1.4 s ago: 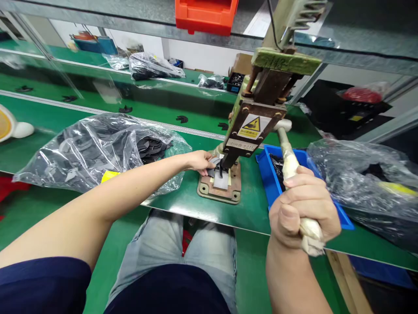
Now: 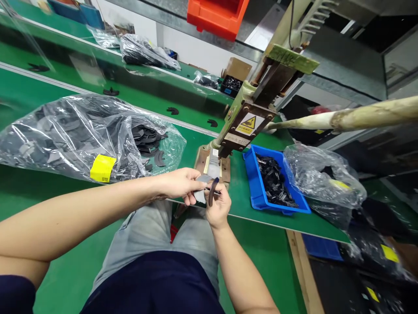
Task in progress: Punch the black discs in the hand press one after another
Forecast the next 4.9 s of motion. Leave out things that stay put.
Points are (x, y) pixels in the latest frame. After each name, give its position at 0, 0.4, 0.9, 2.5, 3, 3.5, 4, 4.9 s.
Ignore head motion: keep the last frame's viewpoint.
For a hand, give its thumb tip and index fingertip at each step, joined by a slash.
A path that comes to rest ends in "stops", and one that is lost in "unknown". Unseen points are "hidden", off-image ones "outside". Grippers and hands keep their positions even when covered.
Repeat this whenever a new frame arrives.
small black hinge clip: hidden hidden hidden hidden hidden (248, 190) (224, 199) (223, 157)
left hand: (215, 187)/(205, 189) (217, 190)/(208, 192) (210, 185)/(198, 186) (191, 185)/(185, 188) (190, 186)/(184, 188) (197, 194)/(197, 193) (209, 206)/(213, 198) (211, 162)/(209, 162)
right hand: (207, 190)/(207, 190) (208, 193)/(209, 193) (208, 194)/(206, 191) (264, 174)/(268, 169) (275, 177)/(274, 176) (247, 196)/(245, 190) (219, 208)/(216, 199) (388, 148)/(375, 120)

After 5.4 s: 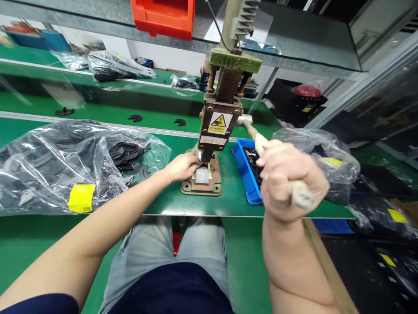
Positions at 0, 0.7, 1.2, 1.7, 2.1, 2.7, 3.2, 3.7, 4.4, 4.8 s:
cream taped press lever: (266, 150) (252, 157) (251, 157) (251, 156) (252, 155) (254, 157) (254, 155) (249, 154) stops
black crescent disc piece: hidden hidden (162, 169) (162, 170) (163, 167) (198, 163) (199, 165) (197, 162) stops
left hand: (199, 165)/(201, 167) (151, 173)/(142, 167) (162, 172)/(160, 164) (160, 179)/(165, 165) (168, 174)/(160, 173) (202, 161)/(194, 162) (206, 164)/(201, 163) (135, 182)/(134, 175) (135, 166)/(129, 167) (151, 178)/(150, 164)
right hand: (269, 173)/(269, 182) (249, 190)/(252, 197) (247, 189)/(251, 197) (246, 189)/(251, 197) (246, 189)/(251, 197) (249, 192)/(251, 197) (249, 190)/(252, 196) (246, 192)/(251, 196) stops

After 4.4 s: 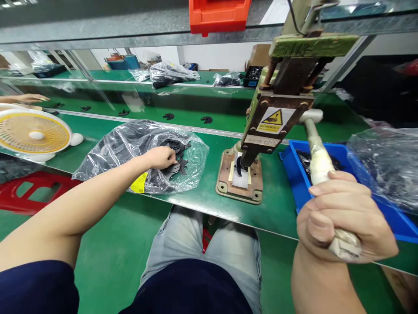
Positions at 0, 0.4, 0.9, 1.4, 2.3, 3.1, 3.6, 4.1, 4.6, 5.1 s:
cream taped press lever: (321, 163) (321, 162) (327, 165) (328, 166) (320, 165) (318, 163) outside outside stops
small black hinge clip: hidden hidden hidden hidden hidden hidden (238, 167) (226, 193) (229, 199) (238, 207)
black crescent disc piece: (238, 166) (238, 166) (238, 166) (238, 166) (238, 166) (238, 166) (235, 166) (220, 195) (224, 201) (231, 204)
black crescent disc piece: hidden hidden (201, 163) (211, 164) (229, 165) (232, 166) (231, 166) (222, 186) (223, 191) (228, 201)
left hand: (177, 163)/(173, 163) (189, 176)/(189, 162) (198, 165)/(198, 164) (211, 168)/(213, 161) (234, 162)/(227, 164) (238, 168)/(230, 167) (237, 165)/(227, 167) (230, 186)/(217, 188) (231, 191)/(218, 189) (238, 199)/(229, 194)
right hand: (309, 210)/(317, 220) (309, 210)/(317, 221) (316, 212)/(319, 222) (318, 214)/(318, 223) (320, 212)/(319, 222) (319, 212)/(320, 222) (350, 146)/(357, 136) (228, 193)/(230, 186) (232, 200)/(231, 194) (239, 210)/(237, 205)

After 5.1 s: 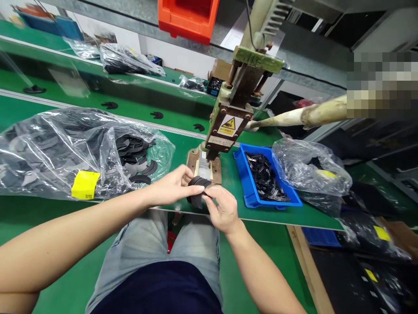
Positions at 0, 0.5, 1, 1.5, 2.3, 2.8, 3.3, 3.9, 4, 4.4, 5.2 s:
cream taped press lever: (306, 116) (306, 116) (306, 116) (306, 116) (306, 116) (306, 116) (306, 116) (309, 118) (306, 121) (258, 158) (258, 156)
small black hinge clip: (205, 193) (234, 169) hidden hidden hidden hidden hidden hidden hidden hidden hidden
black crescent disc piece: (201, 189) (229, 170) hidden hidden hidden hidden hidden hidden hidden hidden hidden
black crescent disc piece: (195, 192) (225, 170) hidden hidden hidden hidden hidden hidden hidden hidden hidden
small black hinge clip: hidden hidden hidden hidden (281, 181) (240, 193) (215, 198) (209, 159) (210, 159) (205, 157) (208, 160)
left hand: (203, 189)/(196, 186) (185, 187)/(178, 192) (184, 195)/(176, 198) (184, 197)/(178, 200) (182, 195)/(177, 197) (195, 201)/(195, 197) (205, 210)/(210, 203) (197, 164)/(200, 165) (198, 165)/(202, 166) (195, 161)/(199, 161) (161, 169)/(156, 167)
right hand: (204, 199)/(202, 195) (236, 164)/(235, 165) (251, 142)/(255, 140) (252, 177)/(255, 174) (275, 180)/(276, 175) (242, 201)/(239, 196) (217, 209)/(213, 203) (380, 91)/(355, 90) (350, 100)/(339, 110) (250, 188)/(255, 197) (251, 187)/(255, 195)

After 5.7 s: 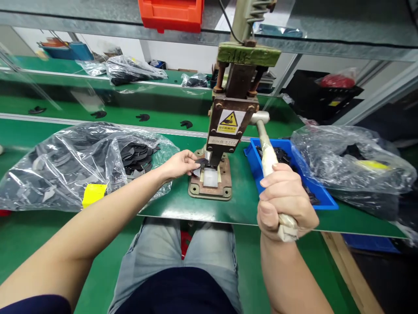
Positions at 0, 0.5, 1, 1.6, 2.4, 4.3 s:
black crescent disc piece: hidden hidden hidden (150, 172) (193, 164) (201, 165)
left hand: (203, 166)/(196, 162) (213, 167)/(204, 162) (179, 163)/(175, 163) (148, 176)/(147, 172) (200, 163)/(193, 168) (207, 164)/(199, 166)

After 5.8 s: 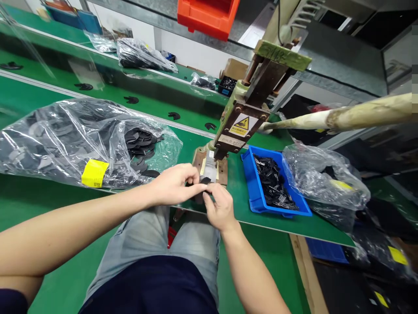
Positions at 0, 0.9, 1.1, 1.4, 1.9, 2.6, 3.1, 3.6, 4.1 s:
small black hinge clip: (208, 189) (208, 195) (211, 196) (214, 199) hidden hidden hidden hidden hidden
black crescent disc piece: (204, 187) (204, 194) (207, 195) (209, 200) hidden hidden hidden hidden hidden
black crescent disc piece: (199, 191) (199, 196) (202, 196) (204, 200) hidden hidden hidden hidden hidden
small black hinge clip: hidden hidden hidden hidden hidden hidden (284, 182) (212, 201) (210, 202)
left hand: (204, 183)/(193, 184) (208, 188)/(194, 189) (209, 189)/(202, 183) (208, 192)/(205, 197) (193, 197)/(187, 201) (193, 197)/(185, 203) (191, 194)/(184, 200) (200, 206)/(204, 195) (203, 206)/(210, 198)
right hand: (205, 195)/(202, 192) (208, 201)/(206, 197) (212, 202)/(210, 197) (221, 195)/(217, 195) (258, 130)/(262, 129) (256, 184)/(259, 179) (281, 177)/(280, 177) (217, 207)/(219, 196) (212, 208)/(215, 194)

